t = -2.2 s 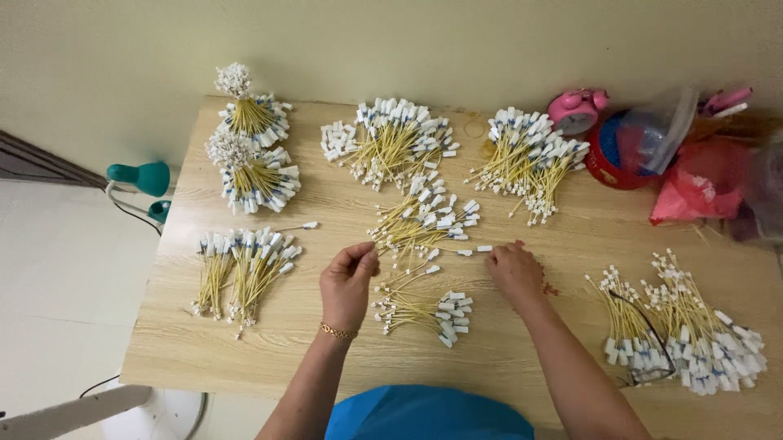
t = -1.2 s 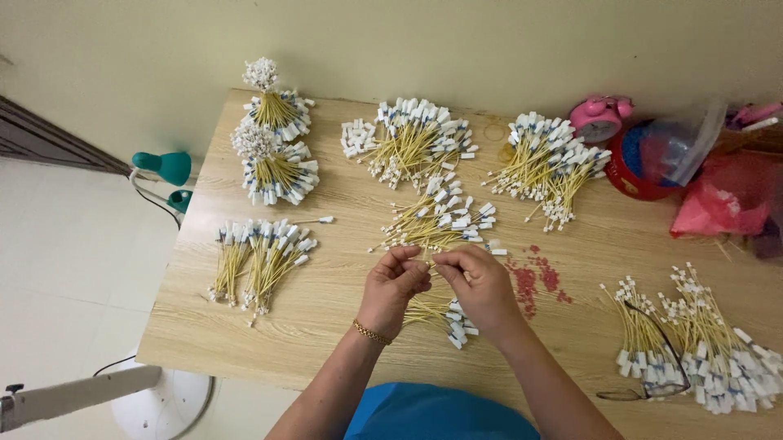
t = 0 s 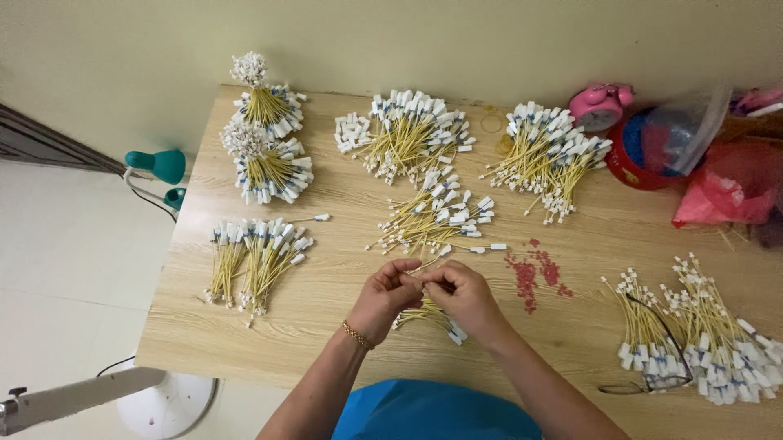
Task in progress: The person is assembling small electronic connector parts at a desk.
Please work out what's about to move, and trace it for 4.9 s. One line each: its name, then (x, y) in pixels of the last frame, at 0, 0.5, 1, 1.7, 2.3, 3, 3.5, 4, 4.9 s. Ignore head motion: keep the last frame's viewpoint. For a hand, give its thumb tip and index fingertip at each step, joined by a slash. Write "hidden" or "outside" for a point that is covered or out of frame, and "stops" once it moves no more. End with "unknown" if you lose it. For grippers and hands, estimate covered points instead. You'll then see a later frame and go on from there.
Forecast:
bunch of yellow wires with white connectors: (433, 314) (433, 314) (437, 305) (367, 251) (284, 262) hidden hidden hidden hidden
yellow wire with white connector: hidden hidden hidden (449, 245) (449, 245) (449, 245) (445, 247) (443, 255) (446, 264)
left hand: (417, 285)/(417, 264) (404, 297)/(400, 282) (409, 308)/(411, 295) (346, 287)/(348, 267) (314, 259)/(305, 246) (401, 245)/(400, 241) (406, 251)/(403, 249) (408, 264)/(411, 262) (423, 268)/(419, 255)
right hand: (427, 286)/(422, 282) (465, 282)/(457, 273) (483, 290)/(484, 280) (504, 283)/(501, 271) (519, 280)/(519, 269) (543, 289)/(546, 278) (506, 268)/(512, 260) (502, 264)/(510, 259) (444, 272)/(441, 259)

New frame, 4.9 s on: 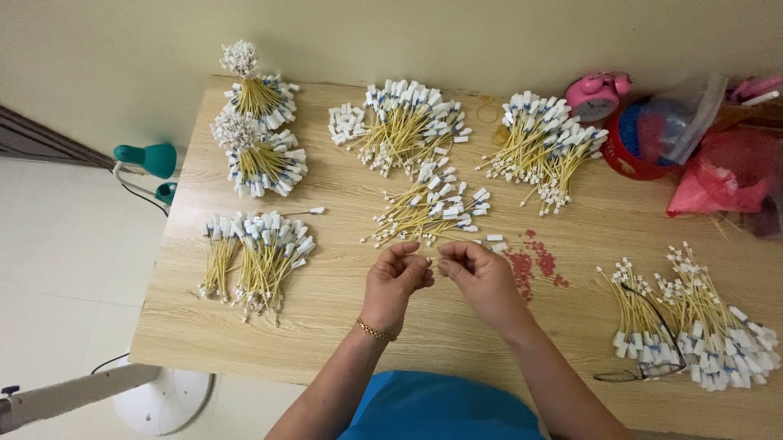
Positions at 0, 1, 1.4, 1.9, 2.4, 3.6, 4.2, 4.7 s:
yellow wire with white connector: (445, 257) (447, 263) (450, 277) (441, 286) stops
left hand: (421, 261)/(418, 247) (427, 264)/(424, 244) (426, 278)/(425, 260) (398, 283)/(392, 274) (398, 233)/(395, 224) (383, 212)/(382, 205) (389, 201)/(387, 199) (400, 207)/(400, 205)
right hand: (443, 264)/(440, 252) (436, 271)/(436, 267) (439, 280)/(436, 278) (500, 252)/(505, 247) (502, 244)/(509, 246) (513, 244)/(508, 240) (513, 245)/(509, 242) (483, 230)/(479, 225)

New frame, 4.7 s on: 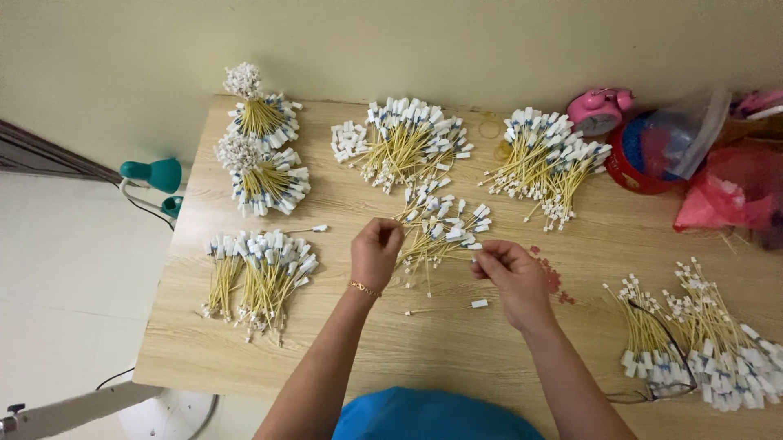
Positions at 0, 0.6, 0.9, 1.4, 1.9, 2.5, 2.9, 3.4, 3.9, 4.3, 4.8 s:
yellow wire with white connector: (431, 231) (445, 271) (446, 279) (447, 283) (445, 293) (439, 321) stops
left hand: (400, 230)/(400, 228) (421, 277)/(420, 259) (426, 281)/(424, 263) (429, 282)/(429, 262) (428, 297)/(430, 279) (393, 280)/(388, 270) (386, 244)/(382, 233) (391, 234)/(388, 227) (391, 226)/(389, 223) (391, 230)/(391, 227) (397, 215)/(397, 215)
right hand: (485, 256)/(481, 249) (440, 282)/(441, 275) (437, 289)/(437, 281) (438, 291)/(438, 285) (436, 301)/(432, 296) (451, 310)/(454, 310) (528, 256)/(536, 257) (523, 257)/(532, 256) (526, 271)/(530, 268) (520, 269)/(513, 267) (509, 265)/(506, 261)

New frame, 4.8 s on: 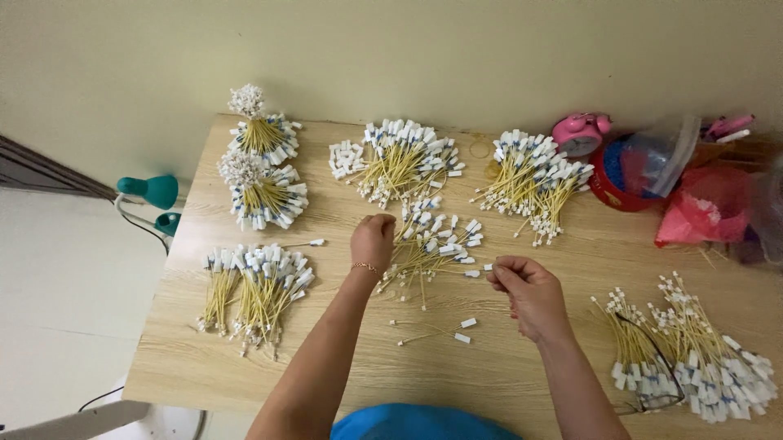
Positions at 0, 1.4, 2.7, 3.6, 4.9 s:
yellow wire with white connector: (420, 229) (438, 276) (431, 317) (434, 321) hidden
yellow wire with white connector: hidden hidden hidden (419, 249) (442, 276)
left hand: (392, 223)/(392, 223) (424, 272)/(422, 261) (389, 250)/(385, 240) (386, 255)/(387, 251) (416, 279)/(414, 269)
right hand: (500, 268)/(496, 264) (432, 283)/(431, 275) (438, 326)/(435, 315) (495, 282)/(499, 279) (441, 282)/(439, 277)

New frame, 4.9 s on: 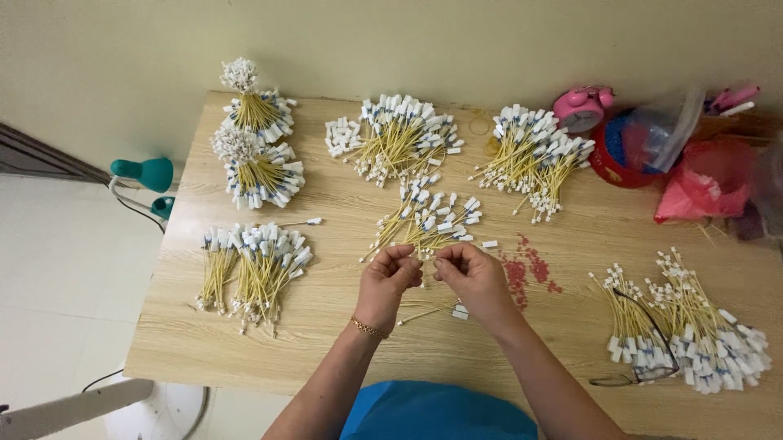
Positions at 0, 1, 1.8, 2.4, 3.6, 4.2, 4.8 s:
yellow wire with white connector: (440, 258) (440, 259) (441, 266) (441, 267) (426, 308) (429, 316) (429, 316)
left hand: (415, 261)/(412, 252) (416, 264)/(413, 251) (419, 270)/(417, 252) (419, 268)/(417, 250) (390, 291)/(384, 290) (396, 254)/(392, 238) (368, 257)/(362, 242)
right hand: (439, 264)/(437, 258) (433, 267)/(431, 260) (429, 275)/(430, 269) (430, 275)/(428, 268) (450, 300)/(440, 291) (511, 268)/(514, 266) (496, 250)/(503, 256)

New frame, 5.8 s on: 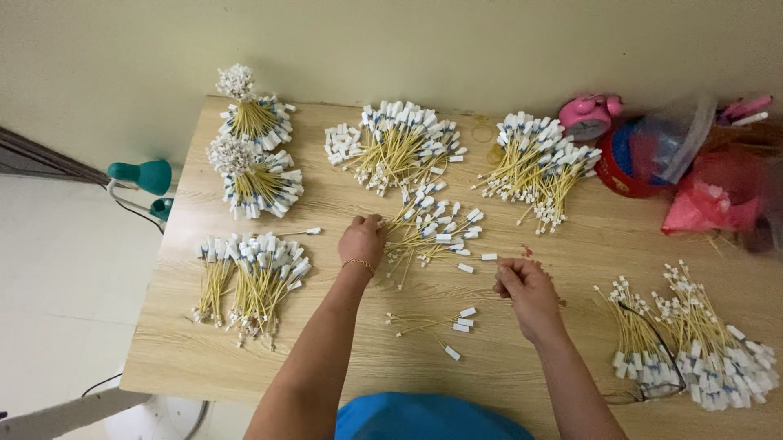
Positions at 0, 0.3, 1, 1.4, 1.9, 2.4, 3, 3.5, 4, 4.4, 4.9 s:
yellow wire with white connector: hidden hidden hidden (387, 250) (418, 257) (438, 275) (439, 282) (438, 285) (430, 300) (433, 317) (433, 317)
left hand: (382, 229)/(379, 219) (365, 244)/(360, 243) (354, 253)/(353, 248) (354, 251)/(352, 249) (391, 262)/(390, 248) (416, 278)/(410, 251) (420, 285)/(417, 256) (417, 288)/(414, 257) (403, 313)/(403, 293) (380, 281)/(375, 273) (382, 228)/(383, 223)
right hand: (501, 271)/(496, 269) (506, 274)/(502, 271) (495, 277)/(494, 270) (485, 278)/(482, 271) (436, 279)/(432, 269) (430, 286)/(427, 277) (430, 292)/(428, 286) (430, 294)/(426, 288) (441, 299)/(440, 294) (500, 266)/(509, 265) (508, 271)/(516, 274)

